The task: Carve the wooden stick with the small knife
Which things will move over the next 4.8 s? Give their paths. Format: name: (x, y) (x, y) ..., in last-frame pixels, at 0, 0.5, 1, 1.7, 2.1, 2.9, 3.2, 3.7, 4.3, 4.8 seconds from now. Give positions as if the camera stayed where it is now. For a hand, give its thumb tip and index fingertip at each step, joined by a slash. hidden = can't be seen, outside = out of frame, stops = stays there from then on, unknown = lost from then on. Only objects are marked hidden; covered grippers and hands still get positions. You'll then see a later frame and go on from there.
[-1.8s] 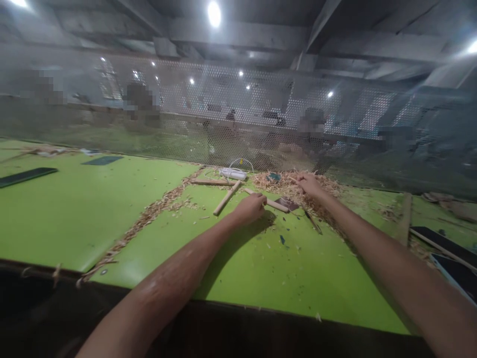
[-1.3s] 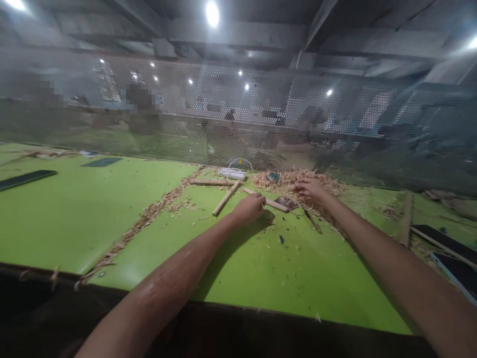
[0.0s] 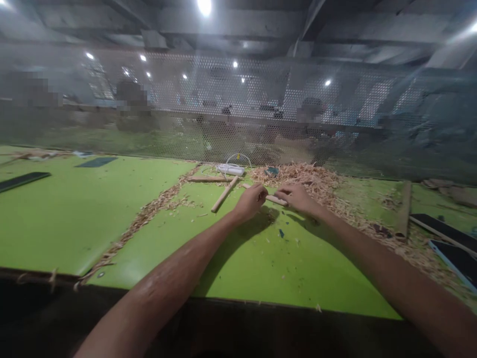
left hand: (263, 195)/(267, 199) (264, 198)/(266, 202) (266, 200)/(265, 203) (266, 205)/(268, 206) (266, 208)/(267, 208) stops
right hand: (276, 192)/(275, 198) (274, 198)/(271, 203) (276, 204)/(275, 211) (273, 205)/(267, 205) (273, 207)/(268, 210) (274, 207)/(270, 210) stops

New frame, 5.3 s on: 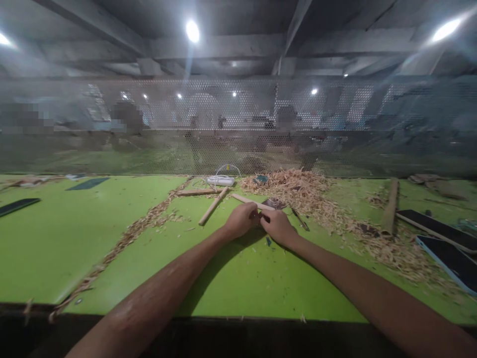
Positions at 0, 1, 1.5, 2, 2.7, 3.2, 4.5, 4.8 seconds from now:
smartphone with light edges: (435, 228) hidden hidden (266, 199) (261, 202) stops
left hand: (256, 218)/(254, 218) (255, 217)/(254, 219) (257, 219)/(254, 223) (267, 207)/(267, 197) (260, 206)/(257, 191) unknown

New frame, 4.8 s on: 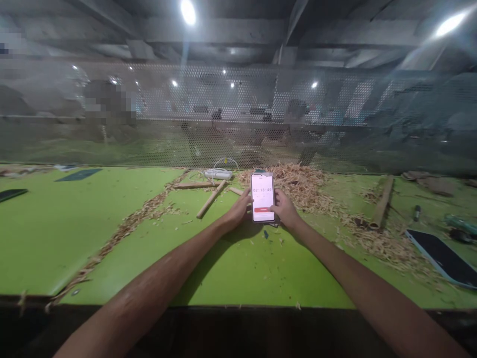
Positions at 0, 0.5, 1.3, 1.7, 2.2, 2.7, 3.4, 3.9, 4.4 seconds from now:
right hand: (267, 208)/(264, 193) (266, 208)/(265, 192) (267, 207)/(271, 179) (268, 206)/(277, 174) (267, 206)/(273, 182) stops

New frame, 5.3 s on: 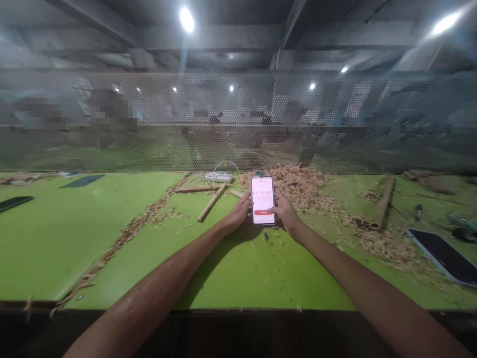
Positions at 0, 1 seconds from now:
smartphone with light edges: (263, 201) (277, 181)
right hand: (265, 210)/(269, 186) (284, 186)/(284, 164)

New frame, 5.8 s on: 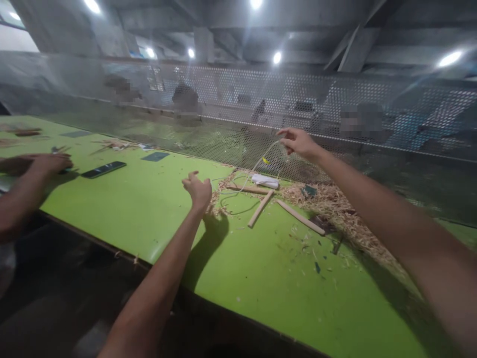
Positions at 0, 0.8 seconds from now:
white cable with yellow tag: (264, 156) (257, 173)
left hand: (213, 180)/(207, 171) (289, 209)/(289, 203)
right hand: (281, 142)/(277, 137) (269, 182)/(260, 163)

